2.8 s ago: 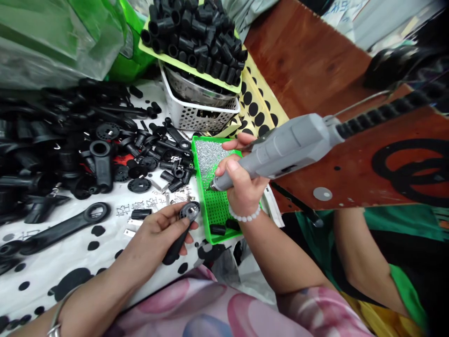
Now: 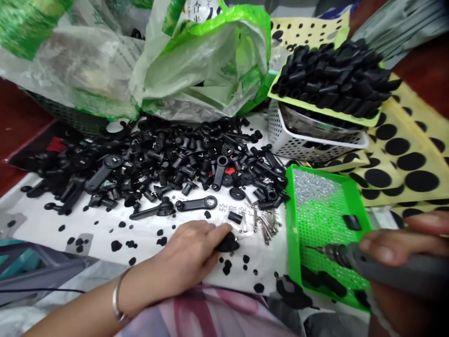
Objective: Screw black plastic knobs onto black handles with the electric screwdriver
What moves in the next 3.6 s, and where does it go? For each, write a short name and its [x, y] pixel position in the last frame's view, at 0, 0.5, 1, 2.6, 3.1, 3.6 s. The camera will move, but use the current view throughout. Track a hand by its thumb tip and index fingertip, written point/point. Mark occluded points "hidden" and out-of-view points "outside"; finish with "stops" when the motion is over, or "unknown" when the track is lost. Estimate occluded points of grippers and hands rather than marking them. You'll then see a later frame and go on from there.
black handle with round knob: [223, 243] [202, 239] stops
black handle with round knob: [153, 211] [161, 206] hidden [257, 236] [259, 237] [255, 240]
left hand: [216, 249]/[236, 229] [163, 215]/[166, 196] unknown

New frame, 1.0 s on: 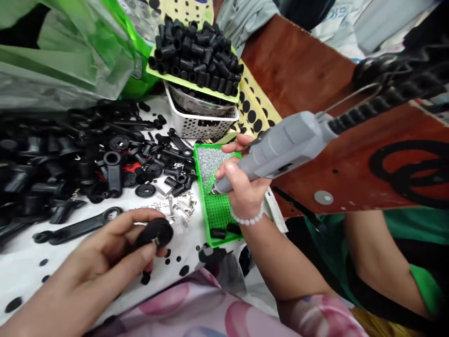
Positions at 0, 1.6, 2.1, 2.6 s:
gray electric screwdriver: [275, 153] [306, 173] [297, 178] [288, 182]
right hand: [227, 165]/[241, 141] [252, 187]/[258, 134] unknown

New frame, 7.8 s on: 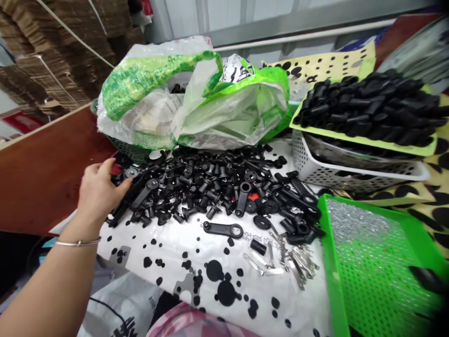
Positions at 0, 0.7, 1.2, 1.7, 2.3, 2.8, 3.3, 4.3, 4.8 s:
black handle with ring end: [243, 198] [243, 198] [242, 195] [235, 234] [239, 236] [246, 240] [260, 264] [276, 254] [298, 289]
black plastic knob: hidden hidden hidden hidden hidden [280, 239] [315, 283] [327, 267] [325, 270]
left hand: [134, 176]/[116, 159] [246, 201]/[241, 188] [255, 193]/[249, 178] [248, 217]/[251, 214] [255, 228]/[256, 223] [277, 238]/[270, 234] [297, 267]/[284, 265] [302, 264]/[291, 227] [337, 297]/[318, 247]

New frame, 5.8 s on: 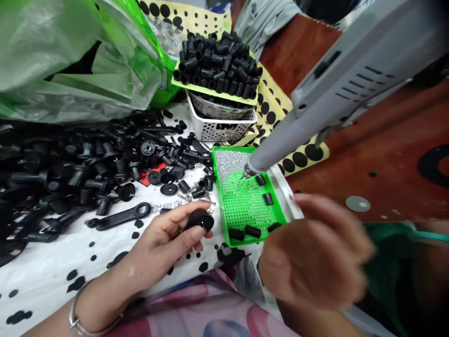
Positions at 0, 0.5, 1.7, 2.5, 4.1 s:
gray electric screwdriver: [337, 89] [364, 104] [333, 158] outside hidden
black handle with ring end: [191, 232] [189, 243] [209, 239] [229, 243] [236, 243]
black plastic knob: [201, 221] [198, 219] [216, 220] [240, 220] [247, 222]
left hand: [204, 228]/[210, 208] [191, 220]/[207, 212] [221, 224]/[226, 217] [249, 223]/[246, 222] [257, 231]/[251, 238]
right hand: [215, 227]/[215, 207] [283, 149]/[293, 122] [279, 166]/[275, 165] outside/[370, 153] unknown

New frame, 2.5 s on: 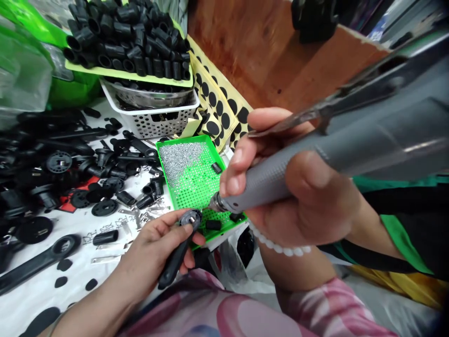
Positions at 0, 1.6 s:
left hand: [197, 223]/[199, 220] [204, 230]/[200, 239]

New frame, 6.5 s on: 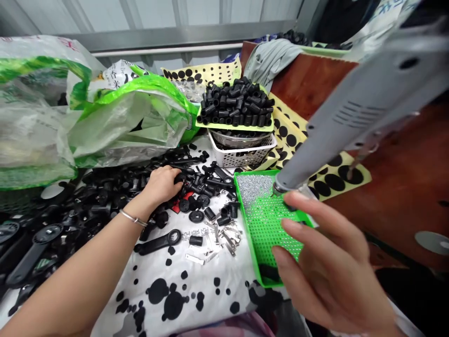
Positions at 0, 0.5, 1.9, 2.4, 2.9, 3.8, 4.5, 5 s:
black plastic knob: hidden [177, 181] [235, 245] [235, 247] [231, 245] [220, 246] [219, 247] [223, 250]
left hand: [182, 181]/[182, 174] [180, 181]/[178, 180] [225, 249]/[232, 234] [223, 253]/[238, 239] [219, 251]/[231, 237] [214, 248]/[222, 240] [211, 247]/[221, 246] [213, 250]/[222, 247]
right hand: [279, 243]/[279, 220] [238, 235]/[226, 215] [239, 269]/[238, 227] [235, 265]/[236, 229] [231, 264]/[235, 229] [239, 255]/[223, 240] [223, 269]/[214, 233] [223, 267]/[209, 235]

